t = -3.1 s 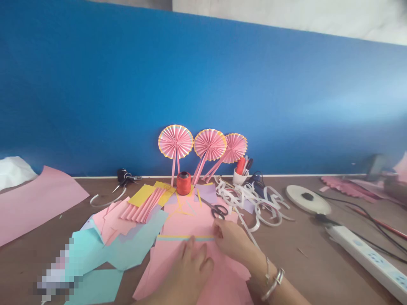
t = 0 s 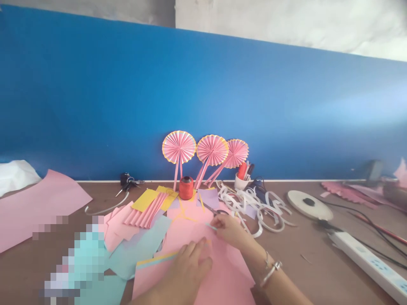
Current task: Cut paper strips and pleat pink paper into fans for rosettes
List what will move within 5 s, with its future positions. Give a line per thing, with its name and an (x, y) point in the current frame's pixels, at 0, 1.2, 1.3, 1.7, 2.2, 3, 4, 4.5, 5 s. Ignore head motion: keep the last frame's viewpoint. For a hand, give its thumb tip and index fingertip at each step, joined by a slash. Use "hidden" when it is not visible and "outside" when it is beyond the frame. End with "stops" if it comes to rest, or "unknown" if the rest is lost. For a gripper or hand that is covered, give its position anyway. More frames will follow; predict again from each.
small blue paper strip: (211, 226) (211, 241) (211, 242) (211, 243) (211, 246) (211, 243) (211, 244) (211, 241) (206, 239)
left hand: (200, 282)/(207, 265) (194, 272)/(207, 266) (194, 272)/(207, 266) (193, 272)/(207, 266) (196, 272)/(207, 267) (193, 274)/(207, 267) (196, 272)/(210, 249) (194, 273)/(208, 246) (196, 251)/(202, 232)
right hand: (221, 233)/(211, 227) (217, 237)/(210, 233) (217, 237)/(210, 233) (217, 239)/(210, 236) (223, 247)/(217, 248) (217, 242)/(213, 239) (222, 243)/(213, 240) (214, 243)/(213, 245) (215, 241)/(213, 245)

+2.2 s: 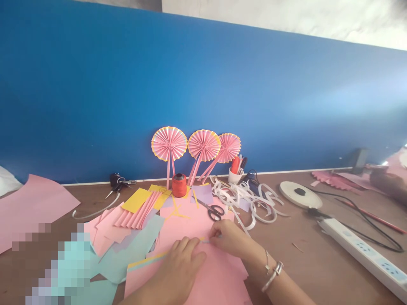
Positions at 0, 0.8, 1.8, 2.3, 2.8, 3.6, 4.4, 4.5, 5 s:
small blue paper strip: (205, 241) (205, 239) (206, 239) (206, 237) (200, 235) (199, 237) hidden hidden hidden
left hand: (191, 269)/(202, 262) (188, 270)/(202, 262) (191, 269)/(204, 244) (189, 269)/(202, 242) (190, 248)/(196, 228) (191, 243)/(196, 247) (191, 239)/(192, 250) (190, 238)/(191, 248) (186, 243)/(195, 241)
right hand: (217, 241)/(212, 243) (211, 237)/(207, 234) (216, 238)/(207, 236) (209, 238)/(207, 240) (209, 237)/(206, 240) (213, 237)/(205, 238) (206, 231)/(206, 236) (206, 226)/(206, 231) (195, 208)/(185, 205)

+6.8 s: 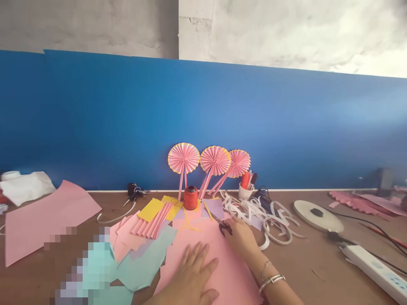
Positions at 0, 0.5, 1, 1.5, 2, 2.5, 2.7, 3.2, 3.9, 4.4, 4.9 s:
thin white tape roll: (277, 230) (277, 230) (278, 230) (224, 215) (210, 225) (206, 229) (206, 229) (219, 216) (231, 228) stops
white tape strip: hidden hidden hidden hidden hidden hidden hidden (195, 220) (193, 237) (193, 238) (192, 230)
left hand: (213, 297)/(218, 263) (199, 261)/(207, 258) (200, 263)/(207, 265) (195, 249)/(203, 243) (194, 247)/(203, 232) (193, 242)/(193, 241) (193, 241)/(195, 235) (178, 216)/(176, 219) (165, 235)/(164, 240) (165, 236)/(163, 242) (162, 232)/(161, 236)
right hand: (227, 229)/(223, 229) (233, 221)/(227, 218) (266, 230)/(261, 226) (223, 215)/(224, 222) (205, 236)/(204, 237) (202, 244)/(202, 251) (202, 244)/(203, 251) (221, 223)/(219, 231) (235, 235)/(240, 247) (237, 235)/(241, 247) (233, 228)/(236, 241)

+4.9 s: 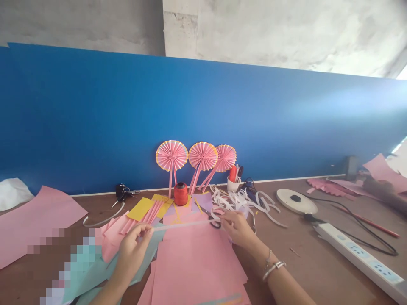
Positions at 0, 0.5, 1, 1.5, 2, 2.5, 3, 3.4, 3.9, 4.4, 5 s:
thin white tape roll: (219, 217) (242, 210) stops
white tape strip: (182, 225) (179, 227) (181, 219) (181, 220) (181, 228) (186, 229) (191, 239) stops
left hand: (152, 229)/(152, 233) (135, 224)/(138, 224) (152, 202)/(151, 208) (151, 217)/(150, 225) (155, 225)/(150, 233) (158, 229)/(157, 235) (159, 244)/(159, 246) (157, 246)/(159, 249) stops
right hand: (222, 219)/(225, 231) (237, 206)/(240, 217) (223, 222)/(203, 221) (213, 226)/(215, 229) (218, 245)/(209, 236) (218, 227)/(212, 222) (223, 234)/(216, 223) (224, 237)/(216, 226) stops

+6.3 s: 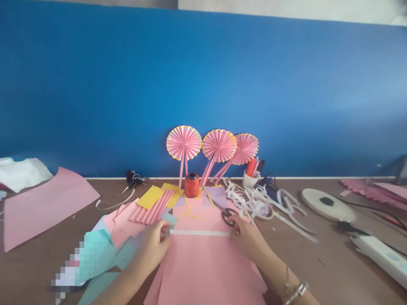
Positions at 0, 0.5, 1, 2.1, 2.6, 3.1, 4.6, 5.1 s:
pink paper sheet with yellow and blue trim: (202, 268) (205, 264) (203, 257) (204, 266) (199, 265) (198, 264) (201, 259) (202, 259)
black-handled scissors: (225, 213) (225, 213) (225, 213) (225, 213) (225, 213) (225, 213) (229, 222) (225, 227)
white tape strip: (200, 233) (201, 229) (196, 223) (169, 235) stops
left hand: (165, 236)/(170, 227) (173, 234)/(173, 236) (161, 225)/(164, 219) (221, 231)/(223, 221) (218, 223)/(219, 230) (217, 225)/(219, 233) (212, 210)/(210, 219) (212, 213)/(211, 219)
right hand: (239, 235)/(228, 221) (234, 221)/(226, 213) (234, 219)/(228, 207) (230, 224)/(221, 215) (229, 226)/(223, 220) (231, 223)/(224, 219) (224, 231)/(224, 219) (220, 235)/(219, 227)

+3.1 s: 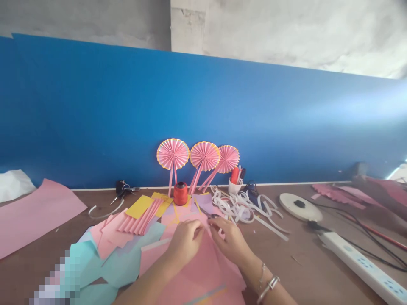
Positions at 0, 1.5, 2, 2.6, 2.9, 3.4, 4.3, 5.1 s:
pink paper sheet with yellow and blue trim: (184, 269) (186, 263) (187, 264) (187, 262) (186, 261) (187, 262) (188, 267) (189, 269)
black-handled scissors: (211, 218) (213, 226) (209, 231) (207, 229) (206, 228) (218, 222) (212, 216) (212, 216)
left hand: (202, 229)/(204, 238) (198, 215)/(196, 224) (197, 219)/(197, 224) (197, 217)/(196, 224) (197, 216)/(196, 224) (199, 218)/(197, 226) (199, 224)/(202, 219) (200, 227)/(204, 230)
right hand: (216, 227)/(209, 224) (209, 235)/(209, 224) (205, 239)/(204, 232) (204, 238)/(202, 230) (203, 238)/(202, 230) (220, 226)/(220, 223) (208, 228)/(206, 231) (209, 230)/(204, 234)

